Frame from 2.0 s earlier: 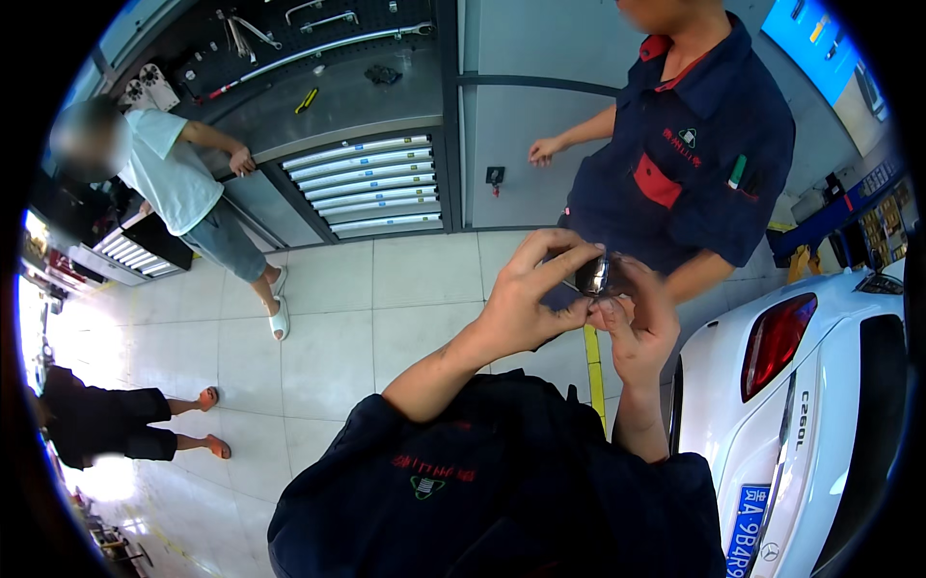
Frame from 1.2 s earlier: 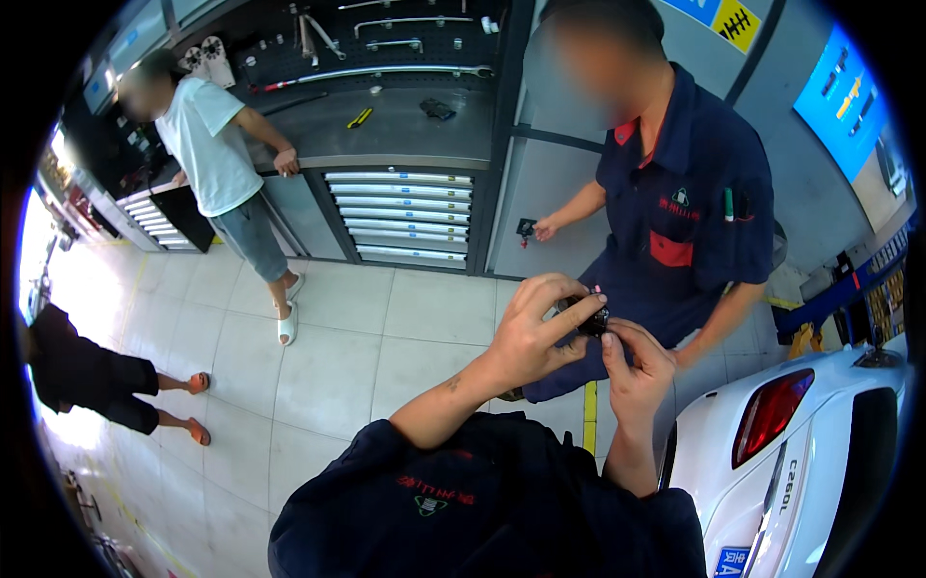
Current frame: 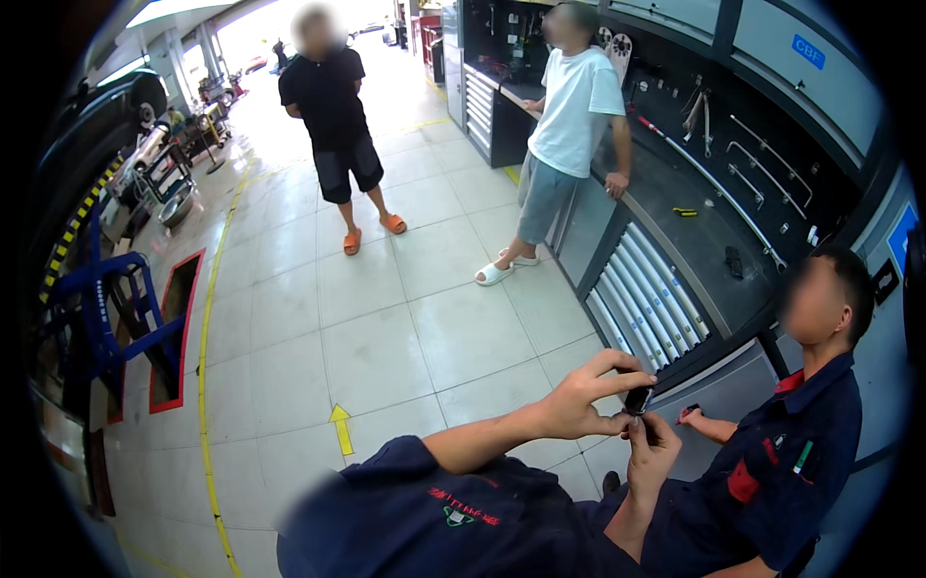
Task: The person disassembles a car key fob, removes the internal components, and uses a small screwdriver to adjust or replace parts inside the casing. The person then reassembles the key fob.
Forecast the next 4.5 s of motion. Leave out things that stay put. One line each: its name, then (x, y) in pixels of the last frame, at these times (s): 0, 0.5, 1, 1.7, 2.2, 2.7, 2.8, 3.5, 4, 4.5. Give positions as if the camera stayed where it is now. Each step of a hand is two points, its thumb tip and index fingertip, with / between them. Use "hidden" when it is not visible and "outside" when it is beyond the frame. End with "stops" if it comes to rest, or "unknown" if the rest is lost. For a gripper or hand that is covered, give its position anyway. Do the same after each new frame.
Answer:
black and chrome car key fob: (638, 397) (666, 411) (666, 426) (657, 418) (626, 435) (600, 459) (595, 467) (604, 474) (595, 488) (606, 474)
left hand: (623, 421)/(651, 385) (662, 432)/(679, 392) (659, 428)/(675, 400) (642, 413)/(661, 388) (603, 452)/(626, 425) (598, 438)/(593, 487) (598, 443)/(591, 492) (600, 486)/(608, 481) (586, 502)/(596, 483) (604, 489)/(620, 464)
right hand: (634, 419)/(632, 411) (649, 446)/(675, 411) (653, 455)/(681, 435) (646, 447)/(681, 429) (632, 453)/(655, 430) (622, 467)/(627, 452) (619, 472)/(625, 457) (623, 485)/(638, 469) (620, 500)/(628, 483) (623, 487)/(638, 470)

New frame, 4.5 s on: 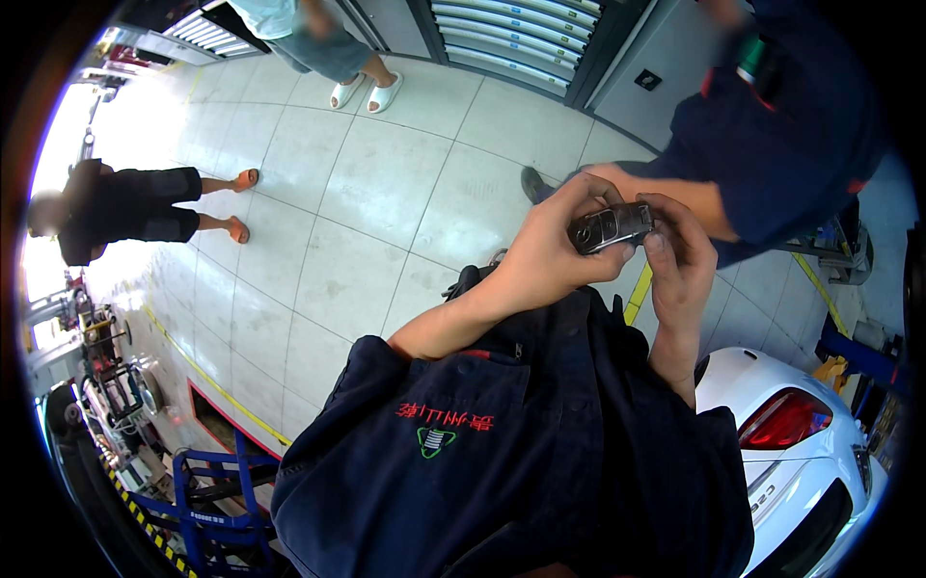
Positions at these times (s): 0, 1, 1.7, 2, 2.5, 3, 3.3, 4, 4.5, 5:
black and chrome car key fob: (611, 228) (624, 236) (619, 234) (617, 245) (519, 239) (315, 215) (285, 167) (325, 22) outside outside
left hand: (624, 251)/(618, 201) (616, 247)/(632, 211) (602, 258)/(618, 209) (588, 267)/(601, 221) (506, 273)/(493, 200) (308, 241)/(314, 189) (259, 183)/(280, 147) (292, 20)/(326, 8) outside outside
right hand: (646, 234)/(646, 195) (654, 228)/(650, 233) (661, 231)/(655, 230) (662, 251)/(659, 238) (563, 224)/(545, 213) (392, 202)/(394, 209) (382, 219)/(386, 220) (341, 34)/(359, 24) (322, 10)/outside outside

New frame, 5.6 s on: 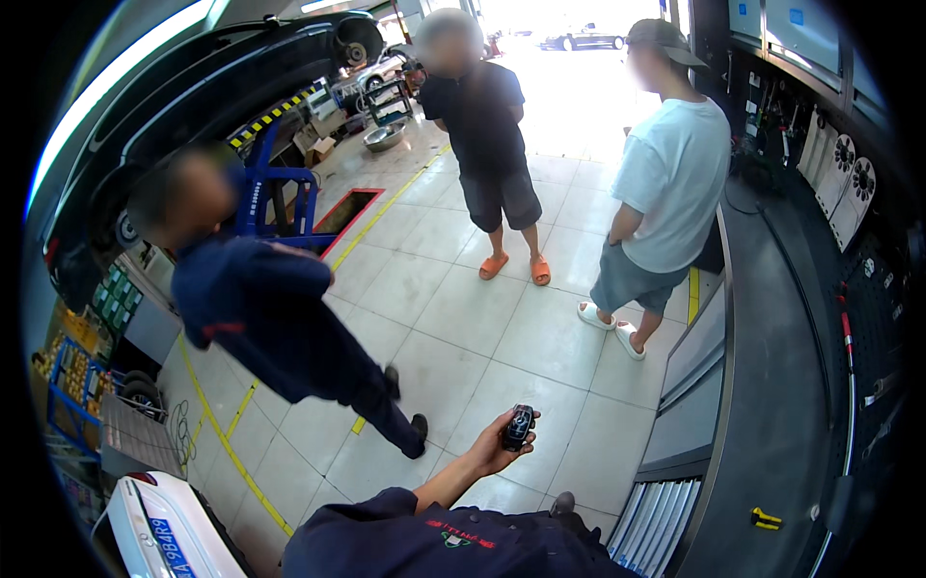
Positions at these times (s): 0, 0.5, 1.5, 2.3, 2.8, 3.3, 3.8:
black and chrome car key fob: (518, 428) (365, 513) (411, 522) (407, 455) (313, 390) (272, 308) (255, 272)
grey tool drawer with silver handle: (681, 526) (681, 526) (620, 558) (656, 545) hidden hidden hidden
left hand: (509, 408)/(531, 410) (363, 498)/(386, 499) (404, 507)/(424, 508) (397, 444)/(416, 439) (314, 395)/(310, 382) (262, 311)/(274, 303) (246, 274)/(258, 265)
right hand: (669, 551)/(666, 549) outside (571, 577)/(551, 562) (626, 571)/(624, 577) (549, 396)/(554, 395) (479, 405)/(484, 406) (380, 283)/(383, 288)

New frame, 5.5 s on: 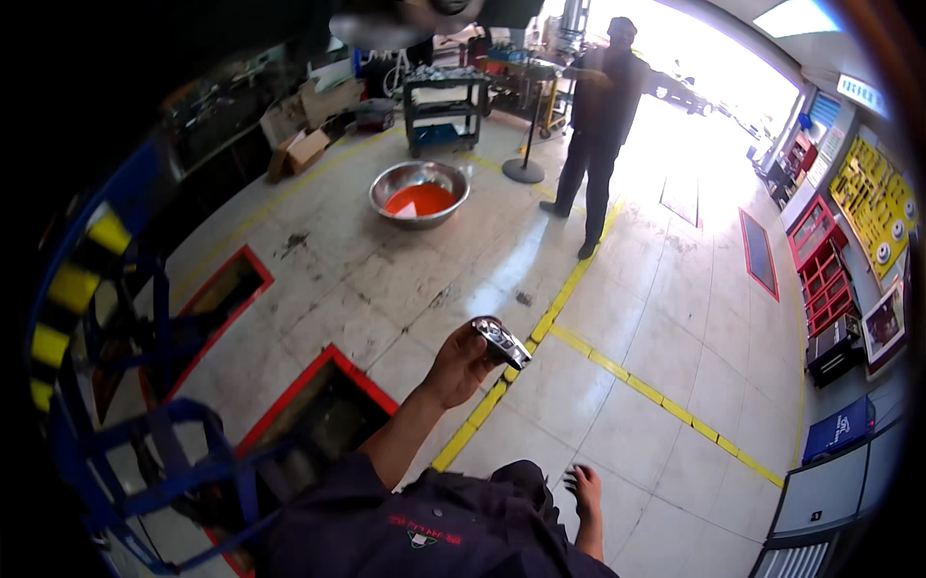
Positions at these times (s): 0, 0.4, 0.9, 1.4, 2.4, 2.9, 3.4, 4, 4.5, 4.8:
black and chrome car key fob: (501, 342) (519, 251) (568, 216) (622, 176) (714, 255) (728, 249) (728, 230) (714, 240) (721, 249) (715, 248)
left hand: (481, 340)/(495, 322) (501, 241)/(521, 240) (558, 205)/(574, 212) (613, 168)/(628, 174) (721, 257)/(708, 262) (737, 252)/(721, 252) (736, 236)/(721, 232) (723, 240)/(712, 237) (727, 250)/(715, 248) (721, 247)/(709, 244)
right hand: (577, 468)/(572, 466) (604, 369)/(600, 371) (612, 284)/(608, 288) (648, 257)/(644, 260) (642, 276)/(640, 281) (673, 283)/(669, 288) (671, 276)/(667, 280) (718, 238)/(703, 233) (726, 247)/(715, 244) (719, 249)/(707, 245)

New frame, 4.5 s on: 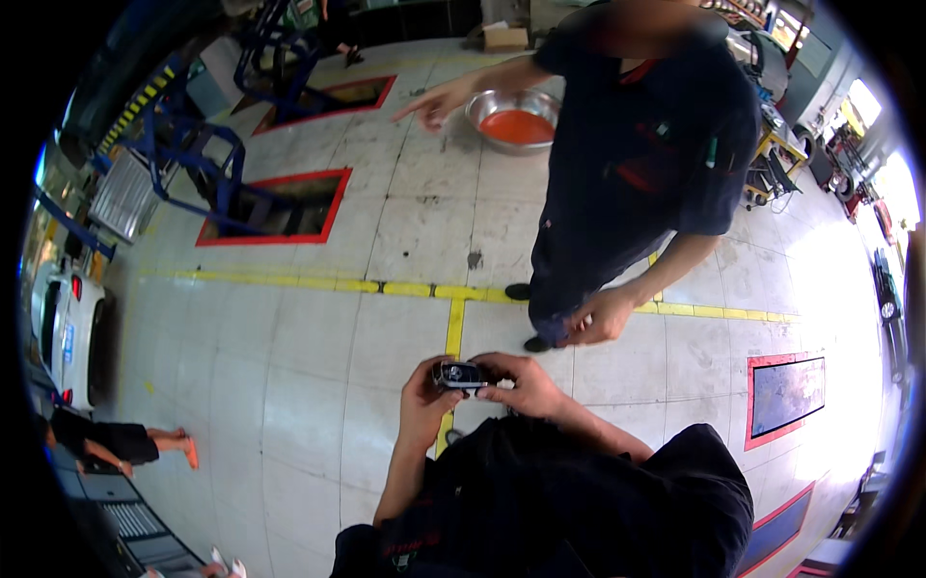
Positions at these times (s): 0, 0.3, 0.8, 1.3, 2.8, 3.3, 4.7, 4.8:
black and chrome car key fob: (460, 376) (468, 366) (413, 396) (294, 496) hidden (237, 372) (111, 328) (108, 325)
left hand: (466, 393)/(451, 357) (470, 377)/(460, 345) (420, 413)/(400, 387) (283, 497)/(286, 485) (192, 414)/(203, 414) (231, 386)/(234, 379) (107, 328)/(109, 337) (104, 322)/(107, 334)
right hand: (481, 394)/(476, 363) (484, 384)/(482, 353) (436, 404)/(415, 382) (331, 442)/(320, 432) (155, 322)/(156, 323) (167, 297)/(169, 299) (201, 286)/(206, 284) (201, 286)/(205, 284)

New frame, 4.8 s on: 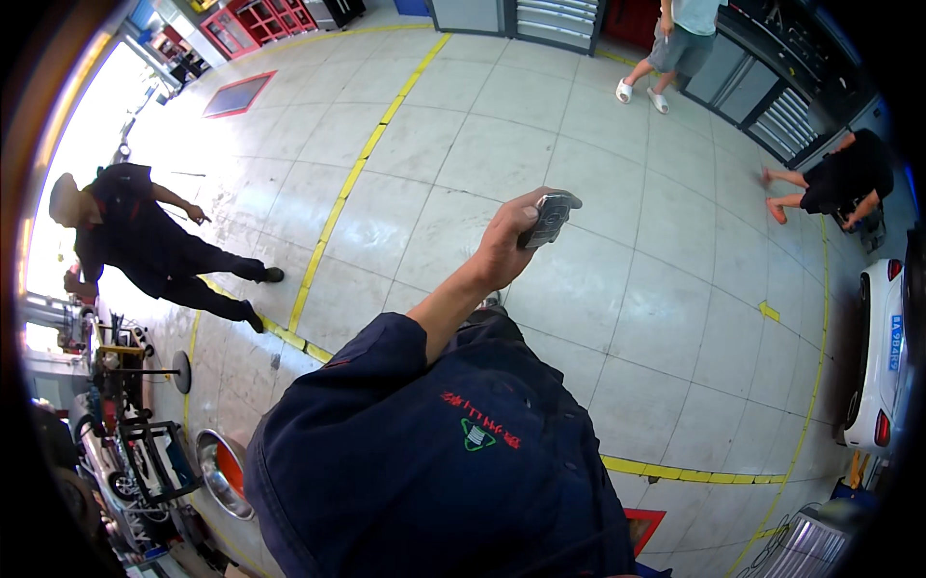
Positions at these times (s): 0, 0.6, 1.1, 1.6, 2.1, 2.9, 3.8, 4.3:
black and chrome car key fob: (546, 220) (507, 225) (369, 213) (377, 266) (458, 316) (600, 385) (580, 383) (576, 362)
left hand: (530, 210)/(570, 207) (504, 244)/(512, 206) (382, 225)/(362, 193) (352, 272)/(396, 265) (441, 327)/(451, 277) (582, 389)/(607, 352) (541, 392)/(581, 353) (552, 379)/(582, 336)
right hand: (568, 425)/(564, 428) (565, 422)/(560, 427) (568, 390)/(564, 396) (385, 280)/(399, 247) (461, 335)/(479, 334) (610, 402)/(611, 402) (616, 390)/(597, 401) (582, 379)/(600, 344)

